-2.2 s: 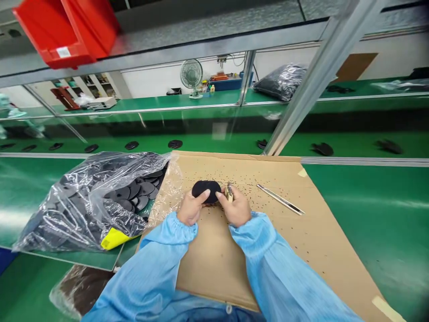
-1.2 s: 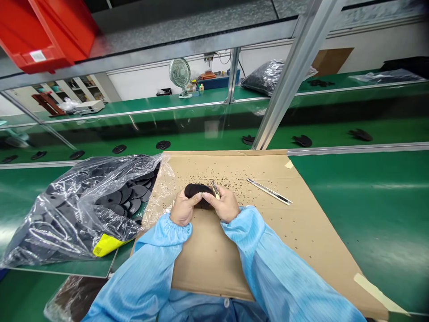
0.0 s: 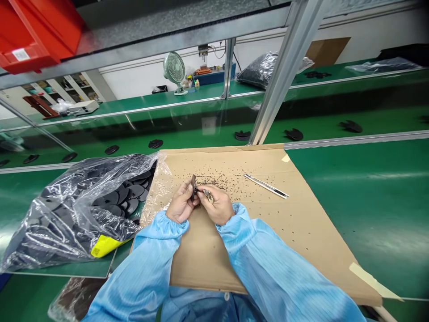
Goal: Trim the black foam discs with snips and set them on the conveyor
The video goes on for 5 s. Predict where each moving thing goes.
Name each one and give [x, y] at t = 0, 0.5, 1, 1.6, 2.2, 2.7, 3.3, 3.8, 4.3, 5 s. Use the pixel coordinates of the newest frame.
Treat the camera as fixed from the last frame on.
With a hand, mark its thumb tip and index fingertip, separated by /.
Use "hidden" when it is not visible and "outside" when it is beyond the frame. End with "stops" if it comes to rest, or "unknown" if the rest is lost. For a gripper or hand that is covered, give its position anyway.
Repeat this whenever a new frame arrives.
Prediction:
metal snips: [208, 195] [211, 192] [210, 191] [210, 190] [230, 182] [229, 180] [228, 178] [210, 185] [206, 189] [207, 189]
black oval foam piece: [194, 187] [192, 186] [191, 193] [188, 187] hidden hidden [177, 146] stops
black oval foam piece: [242, 136] [242, 136] [242, 136] [242, 136] [242, 136] [225, 148] [204, 164] [187, 183] stops
left hand: [195, 185]/[195, 181] [195, 186]/[191, 177] [188, 188]/[182, 176] [189, 184]/[187, 178] [198, 142]/[193, 133] unknown
right hand: [201, 193]/[194, 189] [200, 193]/[197, 189] [197, 196]/[197, 191] [200, 192]/[199, 188] [224, 179]/[224, 173] unknown

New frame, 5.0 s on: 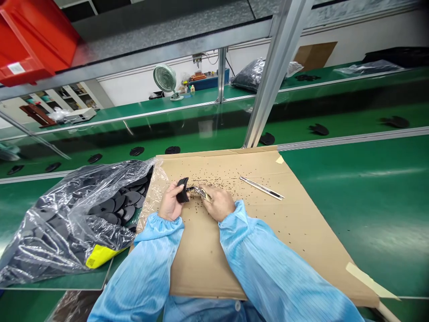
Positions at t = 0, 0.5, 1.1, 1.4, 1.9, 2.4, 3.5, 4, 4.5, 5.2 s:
metal snips: [202, 193] [206, 190] [199, 197] [197, 201] [196, 202] [196, 200] [144, 193] [165, 185] [189, 176] [211, 187]
black foam disc: hidden hidden hidden hidden hidden hidden hidden hidden [176, 175] [194, 188]
right hand: [204, 197]/[196, 186] [204, 195]/[200, 184] [199, 202]/[194, 192] [197, 205]/[193, 198] [201, 208]/[194, 200] [199, 205]/[193, 202] [148, 198]/[145, 196] [127, 201]/[126, 199] [178, 180]/[179, 173] [200, 189]/[202, 185]

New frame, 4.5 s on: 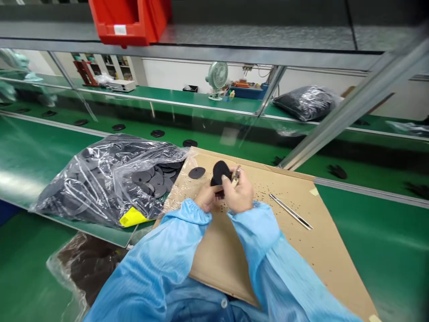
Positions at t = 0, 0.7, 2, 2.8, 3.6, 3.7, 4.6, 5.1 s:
metal snips: [235, 176] [247, 194] [250, 195] [246, 200] [248, 197] [249, 196] [245, 194] [244, 194]
black oval foam piece: [217, 185] [267, 192] [289, 196] [314, 198] [250, 141] [252, 148] [234, 148] [234, 148]
black foam disc: [222, 172] [230, 189] [231, 191] hidden hidden hidden hidden hidden
clear plastic bag of discs: [114, 181] [114, 181] [114, 181] [114, 181] [114, 181] [114, 181] [126, 175] [130, 174]
left hand: [221, 177]/[223, 178] [236, 192]/[231, 182] [237, 195]/[234, 188] [232, 192]/[230, 189] [222, 146]/[221, 136] [223, 148]/[222, 140] [173, 214]/[169, 192] [162, 195]/[155, 197]
right hand: [224, 177]/[225, 170] [237, 192]/[237, 188] [235, 191]/[239, 191] [239, 195]/[235, 194] [241, 192]/[240, 190] [242, 192]/[241, 190] [236, 191]/[236, 189] [235, 190]/[235, 189]

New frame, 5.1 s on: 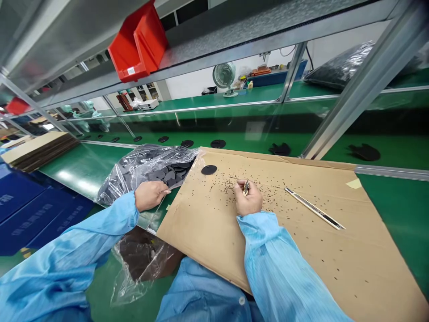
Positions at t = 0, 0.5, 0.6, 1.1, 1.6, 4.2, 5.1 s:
clear plastic bag of discs: [146, 174] [145, 177] [145, 180] [146, 180] [147, 176] [144, 184] [146, 187]
heap of black and gray discs: [174, 174] [174, 174] [174, 174] [174, 174] [174, 174] [198, 184] [206, 188]
left hand: [169, 189]/[166, 192] [176, 190]/[173, 194] [182, 197]/[179, 201] [187, 164]/[186, 151] [185, 138]/[185, 139] [182, 157]/[175, 159] [192, 172]/[183, 167]

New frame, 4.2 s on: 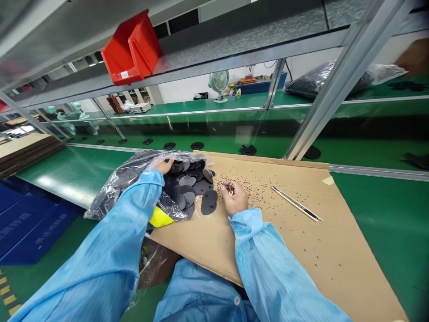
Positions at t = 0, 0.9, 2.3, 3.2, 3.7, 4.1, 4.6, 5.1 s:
metal snips: [231, 188] [231, 188] [251, 187] [244, 187] [235, 190] [234, 193] [233, 194] [236, 191]
black oval foam piece: [248, 150] [248, 150] [244, 148] [209, 179] [211, 179] [212, 182] [214, 183] [214, 179]
heap of black and gray discs: [191, 185] [199, 189] [207, 200] stops
left hand: [175, 159]/[168, 161] [185, 174]/[176, 169] [242, 150]/[233, 145] [216, 177]/[212, 175] [216, 179]/[214, 176] [216, 180]/[215, 174] [216, 181]/[215, 174] [218, 184]/[213, 172]
right hand: [223, 187]/[223, 185] [223, 187]/[223, 184] [245, 180]/[244, 180] [239, 179]/[249, 174] [228, 190]/[230, 182] [230, 194]/[228, 186] [232, 194]/[228, 190] [233, 195]/[229, 191]

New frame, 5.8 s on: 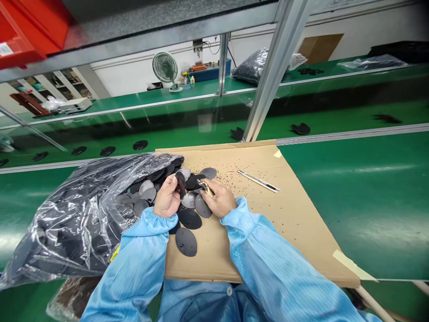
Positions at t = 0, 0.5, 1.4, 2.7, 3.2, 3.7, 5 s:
metal snips: [206, 187] [194, 197] [194, 198] [224, 190] [213, 192] [214, 187] [212, 186]
black oval foam piece: [180, 184] [179, 190] [183, 193] [189, 188] [182, 183] [192, 188] [192, 191]
black foam disc: hidden hidden hidden [207, 192] [195, 189] [200, 189] [198, 192]
left hand: [177, 177]/[177, 176] [182, 177]/[184, 176] [186, 180]/[189, 179] [194, 185]/[196, 187] [195, 190]/[188, 176] [197, 191]/[198, 183] [195, 190]/[195, 186]
right hand: [202, 190]/[198, 183] [193, 200]/[189, 194] [200, 203]/[193, 198] [213, 185]/[212, 181] [203, 191]/[201, 185] [203, 188]/[205, 180] [197, 191]/[203, 185]

